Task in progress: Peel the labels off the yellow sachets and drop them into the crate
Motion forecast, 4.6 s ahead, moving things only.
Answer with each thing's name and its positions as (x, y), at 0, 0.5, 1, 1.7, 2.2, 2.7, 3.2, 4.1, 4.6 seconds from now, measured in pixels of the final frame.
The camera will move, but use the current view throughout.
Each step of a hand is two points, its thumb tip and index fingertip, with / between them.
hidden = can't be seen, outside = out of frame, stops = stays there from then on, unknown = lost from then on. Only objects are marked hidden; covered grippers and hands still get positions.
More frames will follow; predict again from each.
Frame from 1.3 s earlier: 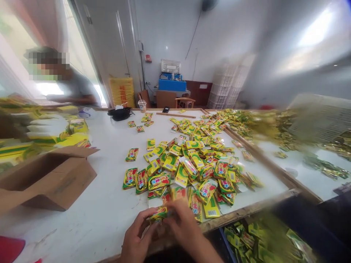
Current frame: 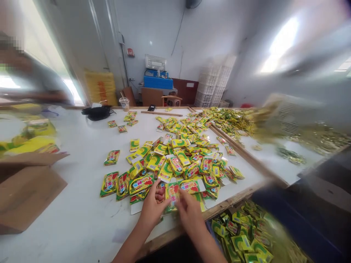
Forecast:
yellow-green sachet: (172, 196) (141, 221) (135, 235) (134, 236) (135, 238) (138, 236) (140, 234) (242, 220) hidden
yellow-green sachet: (141, 183) (141, 183) (141, 183) (141, 183) (141, 183) (141, 183) (141, 183) (142, 182) (135, 224)
left hand: (170, 196)/(162, 179) (137, 218)/(134, 205) (128, 237)/(133, 227) (128, 231)/(130, 221) (131, 237)/(136, 224) (129, 245)/(135, 229) (129, 246)/(135, 231) (149, 187)/(149, 172) (142, 224)/(126, 200)
right hand: (178, 201)/(177, 189) (150, 227)/(147, 217) (147, 227)/(143, 218) (140, 221)/(137, 219) (141, 225)/(140, 221) (145, 234)/(137, 231) (149, 232)/(144, 230) (241, 211)/(241, 208) (138, 217)/(141, 210)

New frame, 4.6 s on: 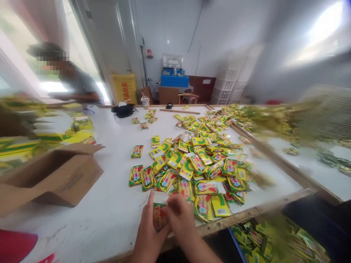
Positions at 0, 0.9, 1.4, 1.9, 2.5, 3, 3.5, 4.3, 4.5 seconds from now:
yellow-green sachet: (160, 216) (161, 222) (163, 226) (163, 225) (163, 231) (161, 228) (282, 242) hidden hidden
yellow-green sachet: (167, 180) (167, 180) (167, 180) (167, 180) (167, 180) (167, 180) (167, 181) (162, 224) (163, 226)
left hand: (168, 216)/(153, 192) (157, 221)/(160, 209) (161, 218)/(163, 210) (160, 219)/(164, 210) (159, 230)/(165, 218) (158, 240)/(167, 228) (169, 188)/(170, 174) (154, 219)/(156, 208) (158, 223)/(161, 218)
right hand: (165, 210)/(167, 204) (168, 215)/(161, 210) (169, 210)/(166, 210) (169, 214)/(166, 213) (169, 222)/(166, 223) (174, 232)/(164, 229) (282, 225)/(281, 223) (169, 216)/(169, 205) (172, 219)/(165, 218)

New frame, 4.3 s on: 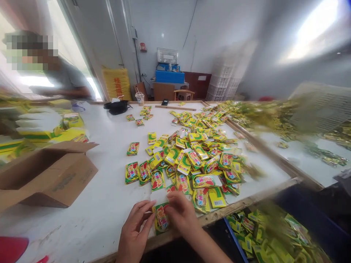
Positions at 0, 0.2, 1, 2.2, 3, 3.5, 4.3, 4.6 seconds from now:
yellow-green sachet: (157, 180) (157, 180) (157, 180) (159, 177) (156, 215) (150, 223) stops
left hand: (153, 213)/(155, 203) (157, 217)/(160, 212) (159, 210)/(159, 203) (156, 189)/(165, 180) (153, 211)/(149, 200) (147, 211)/(150, 201) (145, 207)/(147, 200) (148, 211)/(150, 203)
right hand: (168, 209)/(168, 199) (171, 212)/(164, 212) (168, 202)/(167, 201) unknown

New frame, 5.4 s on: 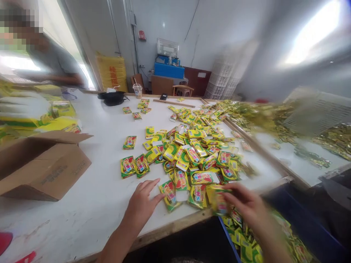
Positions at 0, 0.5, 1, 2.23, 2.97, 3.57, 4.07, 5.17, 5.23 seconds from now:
yellow-green sachet: (169, 195) (169, 207) (171, 210) (172, 207) (269, 217) hidden hidden hidden hidden
yellow-green sachet: (128, 167) (128, 167) (128, 167) (128, 167) (129, 166) (173, 213) (173, 210) stops
left hand: (162, 194)/(160, 182) (162, 205)/(163, 206) (160, 204)/(160, 186) (164, 208)/(168, 199) (137, 166)/(128, 153) (172, 219)/(167, 199) (168, 200)/(166, 188) (169, 209)/(173, 198) (169, 210)/(174, 197)
right hand: (226, 196)/(223, 191) (185, 202)/(183, 195) (175, 206)/(172, 203) (172, 202)/(172, 198) (276, 215)/(273, 211) (179, 205)/(182, 196) (180, 195)/(179, 200) (178, 204)/(175, 201) (179, 204)/(176, 201)

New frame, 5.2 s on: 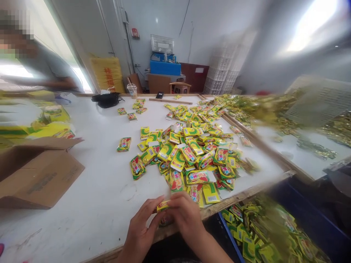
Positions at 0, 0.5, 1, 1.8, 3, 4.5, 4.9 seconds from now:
yellow-green sachet: (137, 167) (137, 167) (138, 164) (160, 214) (159, 214) hidden hidden
yellow-green sachet: (176, 180) (176, 180) (176, 180) (176, 180) (176, 180) (165, 199) (161, 212)
left hand: (162, 214)/(166, 200) (162, 212)/(169, 197) (146, 167)/(130, 153) (157, 212)/(155, 194) (155, 205)/(156, 197) (166, 207)/(161, 205) (157, 206)/(155, 200)
right hand: (172, 207)/(168, 204) (183, 206)/(180, 206) (248, 210)/(245, 205) (170, 202)/(165, 200) (165, 201)/(164, 196) (172, 221)/(175, 192) (169, 204)/(165, 192)

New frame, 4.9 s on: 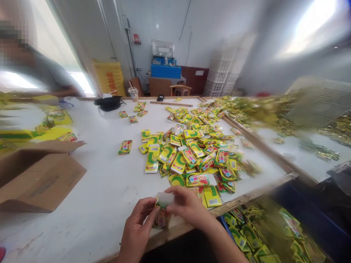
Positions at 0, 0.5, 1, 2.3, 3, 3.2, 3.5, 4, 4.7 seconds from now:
yellow-green sachet: (161, 215) (159, 218) (161, 215) (251, 207) hidden hidden hidden hidden hidden
yellow-green sachet: (199, 180) (199, 180) (199, 180) (199, 179) (162, 214) (163, 219) (167, 216) (167, 214) (245, 208)
left hand: (158, 208)/(156, 203) (153, 210)/(154, 201) (156, 205)/(158, 197) (197, 188)/(200, 174) (157, 212)/(159, 209) (157, 209)/(153, 199) (162, 210)/(162, 199) (162, 213)/(166, 204) (188, 195)/(185, 181)
right hand: (170, 207)/(166, 195) (164, 206)/(157, 198) (164, 200)/(164, 198) (253, 198)/(251, 196) (170, 204)/(165, 204) (170, 208)/(168, 203) (171, 201)/(166, 201) (171, 207)/(170, 201) (254, 201)/(250, 196)

